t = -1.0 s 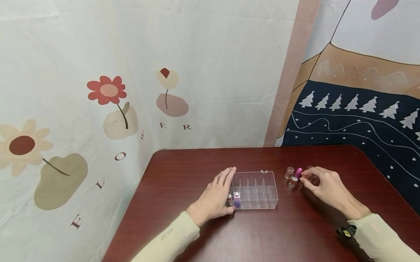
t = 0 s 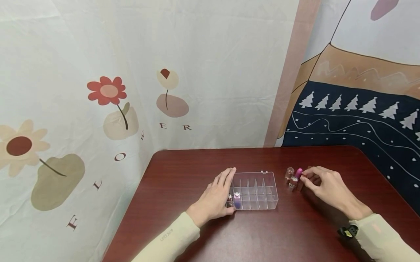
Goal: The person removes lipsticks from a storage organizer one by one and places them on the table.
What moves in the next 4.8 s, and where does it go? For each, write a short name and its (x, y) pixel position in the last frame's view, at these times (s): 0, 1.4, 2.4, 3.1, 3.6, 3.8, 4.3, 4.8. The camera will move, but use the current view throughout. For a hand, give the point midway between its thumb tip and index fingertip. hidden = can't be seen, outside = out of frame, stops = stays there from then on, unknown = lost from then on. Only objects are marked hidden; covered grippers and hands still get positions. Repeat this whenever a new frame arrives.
right hand: (297, 178) (285, 175) (251, 188) (234, 193) (230, 195) stops

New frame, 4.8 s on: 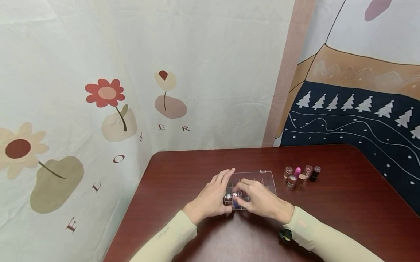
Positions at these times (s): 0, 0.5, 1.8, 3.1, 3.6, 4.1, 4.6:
blue and pink gradient lipstick: (236, 200) (236, 201) (237, 199) (240, 194) (245, 191) (252, 189) (259, 186)
right hand: (228, 197) (228, 197) (229, 195) (233, 191) (239, 188) (246, 186) (254, 182)

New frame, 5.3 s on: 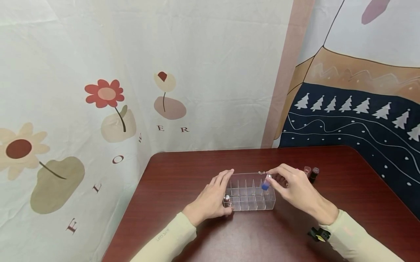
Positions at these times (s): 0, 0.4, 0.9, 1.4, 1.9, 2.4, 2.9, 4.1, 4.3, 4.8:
blue and pink gradient lipstick: (267, 183) (271, 181) (279, 179) (291, 175) (299, 171) (308, 171) (312, 173) (307, 182) stops
right hand: (262, 179) (268, 177) (275, 175) (288, 170) (297, 166) (305, 166) (308, 168) (302, 179) (303, 178) (306, 176)

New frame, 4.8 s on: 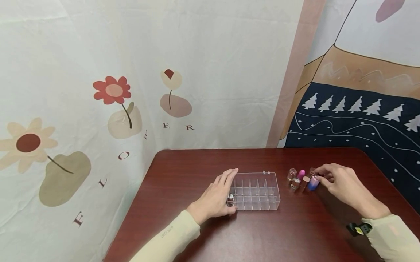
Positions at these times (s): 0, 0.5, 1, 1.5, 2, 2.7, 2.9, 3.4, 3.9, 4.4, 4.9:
right hand: (312, 178) (303, 174) (285, 179) (263, 182) (245, 188) (229, 195) (227, 196) (225, 198) (225, 199) (225, 198) (226, 195)

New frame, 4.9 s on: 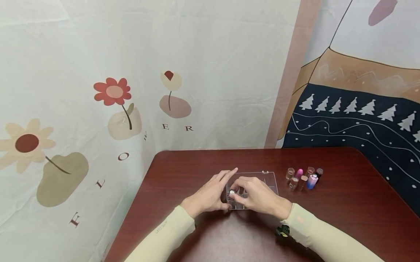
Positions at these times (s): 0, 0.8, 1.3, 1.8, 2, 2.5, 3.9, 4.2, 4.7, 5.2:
clear lipstick with silver top: (232, 196) (235, 191) (242, 187) (249, 183) (253, 182) (262, 178) (291, 171) (299, 168) (311, 167) (323, 169)
right hand: (226, 194) (230, 188) (237, 184) (244, 181) (247, 180) (257, 175) (288, 167) (296, 166) (310, 165) (324, 166)

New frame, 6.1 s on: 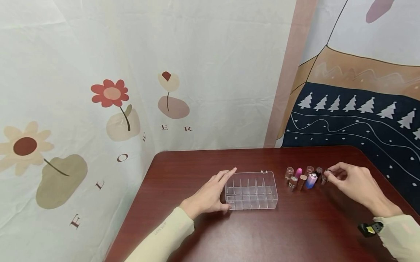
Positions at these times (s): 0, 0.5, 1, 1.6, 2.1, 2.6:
right hand: (322, 175) (319, 178) (317, 178) (318, 176) (316, 169) (305, 167)

